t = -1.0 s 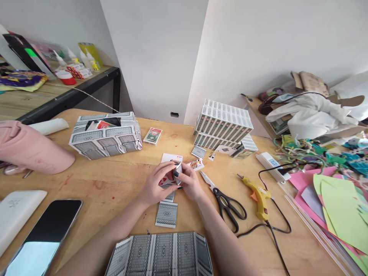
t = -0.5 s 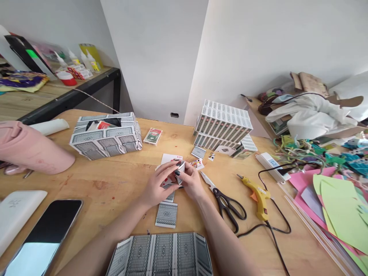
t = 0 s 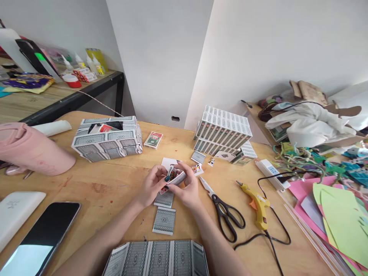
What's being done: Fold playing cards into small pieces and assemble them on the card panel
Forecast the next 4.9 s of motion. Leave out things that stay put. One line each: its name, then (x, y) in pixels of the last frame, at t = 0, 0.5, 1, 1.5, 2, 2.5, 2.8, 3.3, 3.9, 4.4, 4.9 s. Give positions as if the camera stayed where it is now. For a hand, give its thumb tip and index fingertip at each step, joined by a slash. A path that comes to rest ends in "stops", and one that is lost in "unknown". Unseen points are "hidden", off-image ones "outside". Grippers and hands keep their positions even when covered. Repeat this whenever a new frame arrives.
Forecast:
left hand: (167, 178)/(168, 174) (168, 178)/(168, 181) (172, 184)/(170, 178) (171, 182)/(174, 167) (164, 176)/(171, 165) (162, 177)/(170, 164) (160, 177)/(170, 165) (161, 178)/(170, 165) (163, 178)/(172, 167) (164, 179)/(173, 167) (168, 182)/(171, 163)
right hand: (168, 186)/(178, 164) (170, 181)/(182, 162) (179, 181)/(180, 164) (182, 183)/(182, 163) (177, 171)/(171, 171) (177, 174)/(172, 177) (176, 173)/(170, 178) (174, 174)/(172, 185) (177, 176)/(171, 180) (171, 179)/(169, 170) (175, 174)/(175, 179)

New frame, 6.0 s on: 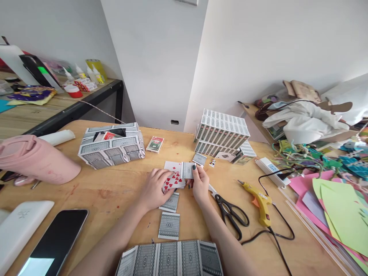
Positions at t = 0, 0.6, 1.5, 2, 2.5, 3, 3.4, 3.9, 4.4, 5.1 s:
folded grey-backed card piece: (188, 170) (180, 193) (171, 202) stops
red hearts playing card: (174, 181) (174, 181) (185, 162) (185, 162) (176, 176) stops
red hearts playing card: (171, 183) (171, 183) (174, 181) (171, 178) (167, 174) (173, 174) (176, 175) (175, 177) stops
left hand: (174, 188)/(176, 174) (166, 176)/(170, 173) (176, 189)/(177, 172) (172, 183)/(173, 170) (171, 178)/(166, 164) (165, 174)/(163, 163) (170, 178)/(169, 177) (168, 174)/(169, 178) stops
right hand: (194, 167)/(189, 167) (182, 179)/(189, 190) (194, 167)/(192, 170) (192, 168)/(192, 170) (175, 182)/(175, 174) (178, 178)/(178, 180) (181, 174)/(178, 176) (179, 176)/(177, 176) stops

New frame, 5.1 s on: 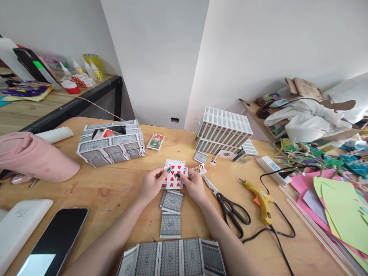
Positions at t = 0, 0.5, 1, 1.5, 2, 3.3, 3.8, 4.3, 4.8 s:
red hearts playing card: (174, 176) (175, 175) (176, 174) (177, 175) (177, 175) (175, 178) (175, 178) (178, 174) (181, 172)
left hand: (170, 172)/(170, 176) (166, 169)/(169, 173) (166, 174)/(169, 173) (167, 176)/(169, 175) (169, 177)/(172, 173) (169, 172)/(167, 180) (168, 172)/(165, 185) (173, 178)/(168, 186) (174, 179)/(170, 188)

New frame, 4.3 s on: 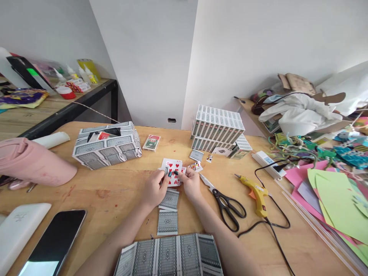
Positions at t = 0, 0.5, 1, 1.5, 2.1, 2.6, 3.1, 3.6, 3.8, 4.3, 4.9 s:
left hand: (168, 176)/(164, 184) (170, 178)/(166, 187) (168, 176)/(168, 179) (163, 172)/(161, 176) (173, 179)/(171, 184) (171, 179)/(175, 175) (172, 180)/(175, 177) (172, 180)/(171, 185) (167, 177)/(165, 185) (170, 178)/(168, 184) (170, 177)/(169, 180)
right hand: (176, 172)/(178, 174) (179, 169)/(179, 171) (176, 171)/(177, 172) (177, 170)/(173, 170) (180, 173)/(177, 167) (182, 173)/(180, 165) (182, 171)/(179, 166) (183, 171)/(180, 167) (180, 174)/(176, 168) (181, 173)/(179, 168) (181, 172)/(179, 169)

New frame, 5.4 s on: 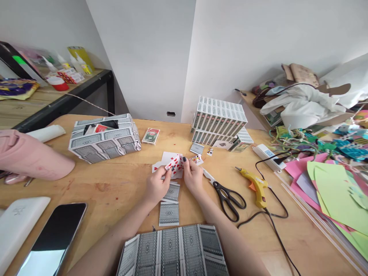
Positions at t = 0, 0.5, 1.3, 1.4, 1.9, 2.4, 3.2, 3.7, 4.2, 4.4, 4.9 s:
red hearts playing card: (175, 165) (175, 165) (174, 168) (173, 169) (168, 173) (164, 175) (168, 175) (172, 172) stops
red hearts playing card: (174, 165) (174, 165) (172, 169) (172, 170) (167, 173) (163, 176) (168, 176) (172, 174) stops
left hand: (170, 171)/(170, 173) (170, 169)/(172, 167) (170, 170)/(168, 178) (168, 169)/(164, 180) (166, 167)/(167, 165) (170, 165)/(170, 168) (164, 166)/(165, 166) (169, 172)/(172, 170) (166, 175)/(170, 169) (164, 177)/(169, 171) (167, 173)/(167, 173)
right hand: (185, 160)/(182, 169) (183, 159)/(174, 160) (178, 164)/(179, 174) (178, 163)/(179, 175) (169, 170)/(169, 177) (168, 173)/(166, 180) (174, 170)/(170, 172) (181, 170)/(176, 170) (180, 170)/(175, 170) (180, 169)/(175, 170) (177, 170)/(177, 171)

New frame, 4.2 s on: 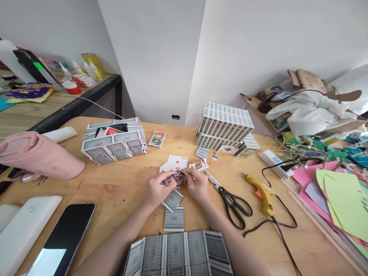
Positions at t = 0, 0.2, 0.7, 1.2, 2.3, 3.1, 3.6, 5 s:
red hearts playing card: (178, 176) (177, 176) (178, 176) (175, 178) (180, 181) (185, 187) (186, 186) (188, 179)
red hearts playing card: (178, 178) (177, 178) (178, 177) (175, 180) (179, 183) (185, 188) (186, 187) (189, 180)
left hand: (172, 179)/(176, 173) (170, 180)/(175, 175) (173, 176)/(173, 177) (169, 171)/(170, 169) (176, 179)/(182, 179) (179, 180)/(180, 186) (183, 183)/(186, 183) (180, 181)/(181, 179)
right hand: (186, 173)/(181, 173) (186, 173)/(181, 174) (183, 173)/(183, 174) (183, 174)/(180, 176) (188, 177)/(187, 163) (193, 185)/(185, 182) (194, 183)/(189, 184) (200, 178)/(200, 182)

